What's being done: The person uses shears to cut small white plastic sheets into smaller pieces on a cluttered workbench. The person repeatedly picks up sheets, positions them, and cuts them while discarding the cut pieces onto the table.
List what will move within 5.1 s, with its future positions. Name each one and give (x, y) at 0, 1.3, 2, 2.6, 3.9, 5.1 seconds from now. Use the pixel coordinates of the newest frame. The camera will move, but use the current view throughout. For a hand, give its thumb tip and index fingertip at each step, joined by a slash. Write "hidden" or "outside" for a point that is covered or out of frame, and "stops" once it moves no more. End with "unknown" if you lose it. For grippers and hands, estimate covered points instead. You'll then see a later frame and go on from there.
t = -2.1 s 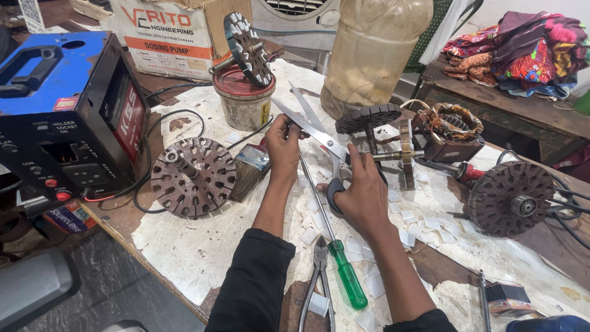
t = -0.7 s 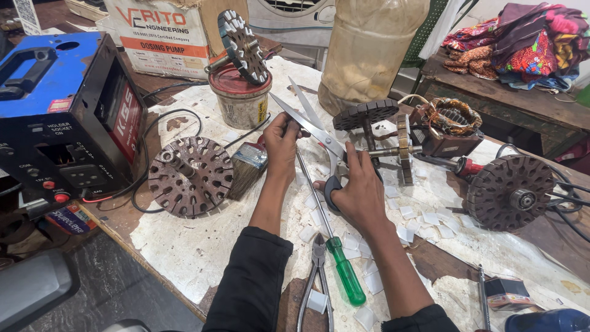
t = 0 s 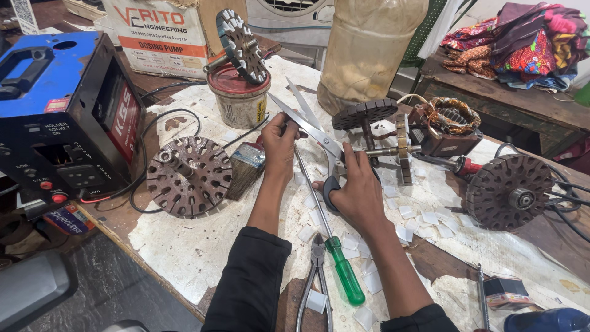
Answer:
large black-handled metal shears: (327, 142) (327, 141) (327, 141) (327, 141) (367, 126) (364, 126)
small white plastic piece: (286, 124) (292, 111) (295, 111) (295, 111) (302, 117) (300, 123)
right hand: (311, 186)/(348, 142) (318, 184)/(347, 142) (319, 184)/(343, 146) (324, 184)/(344, 147) (326, 163)/(364, 138) (336, 164)/(362, 144)

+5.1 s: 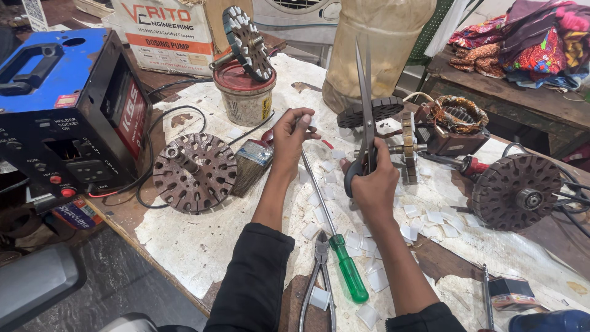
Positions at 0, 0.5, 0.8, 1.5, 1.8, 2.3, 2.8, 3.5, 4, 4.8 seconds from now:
large black-handled metal shears: (370, 124) (372, 122) (370, 121) (358, 127) (359, 127) (349, 146) (349, 146) (340, 143) (333, 147) (331, 150)
small white plastic piece: (305, 121) (310, 119) (312, 118) (312, 120) (311, 115) (310, 115) (311, 115) (317, 115) (313, 116) (310, 116)
right hand: (341, 162)/(367, 143) (338, 159)/(368, 142) (334, 159)/(363, 143) (334, 158)/(352, 142) (337, 158)/(351, 143) (339, 163)/(344, 161) (334, 166)/(343, 159) (327, 169)/(337, 158) (336, 167)/(339, 174) (334, 170)/(332, 177)

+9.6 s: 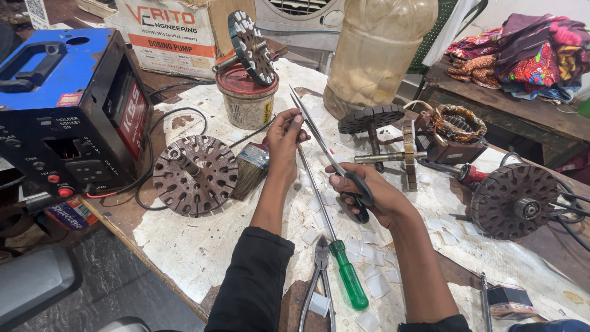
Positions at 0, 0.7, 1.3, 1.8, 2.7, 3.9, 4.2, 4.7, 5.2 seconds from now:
small white plastic piece: (302, 116) (296, 116) (294, 119) (303, 123) (304, 124) (303, 122) (306, 122) (311, 124) (314, 126)
left hand: (301, 116)/(302, 113) (289, 118)/(295, 116) (292, 116)/(289, 114) (298, 120)/(297, 117) (299, 119)/(294, 115) (300, 118)/(295, 114) (301, 118)/(297, 114) (304, 118)/(301, 113) (308, 119)/(306, 116)
right hand: (330, 180)/(326, 172) (332, 181)/(330, 176) (333, 186)/(328, 181) (333, 184)/(329, 181) (333, 183)/(330, 178) (335, 186)/(329, 175) (339, 188)/(332, 174) (346, 185)/(336, 176) (347, 182)/(336, 176)

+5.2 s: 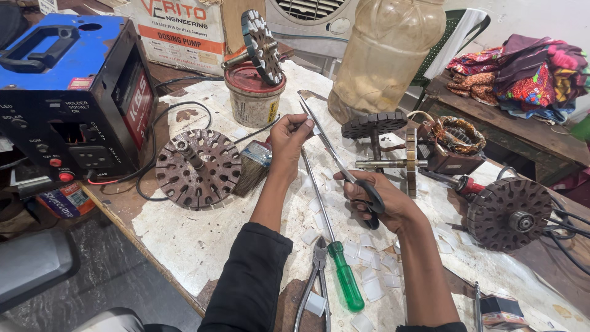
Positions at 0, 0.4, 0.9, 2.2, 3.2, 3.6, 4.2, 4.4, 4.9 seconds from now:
right hand: (345, 187)/(335, 180) (346, 190)/(336, 180) (346, 190)/(335, 181) (343, 187)/(335, 175) (342, 184)/(333, 176) (341, 187)/(333, 176) (337, 190)/(330, 174) (335, 193)/(329, 174) (338, 196)/(330, 175)

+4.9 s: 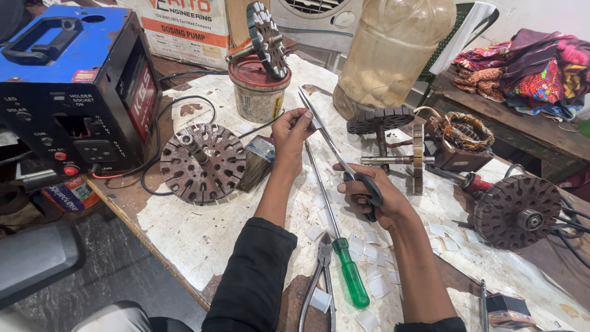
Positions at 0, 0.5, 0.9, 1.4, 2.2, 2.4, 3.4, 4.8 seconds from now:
right hand: (342, 192)/(334, 171) (341, 193)/(334, 170) (341, 193)/(334, 169) (340, 194)/(333, 170) (341, 191)/(335, 170) (349, 184)/(336, 168) (350, 190)/(338, 168) (362, 178)/(333, 173)

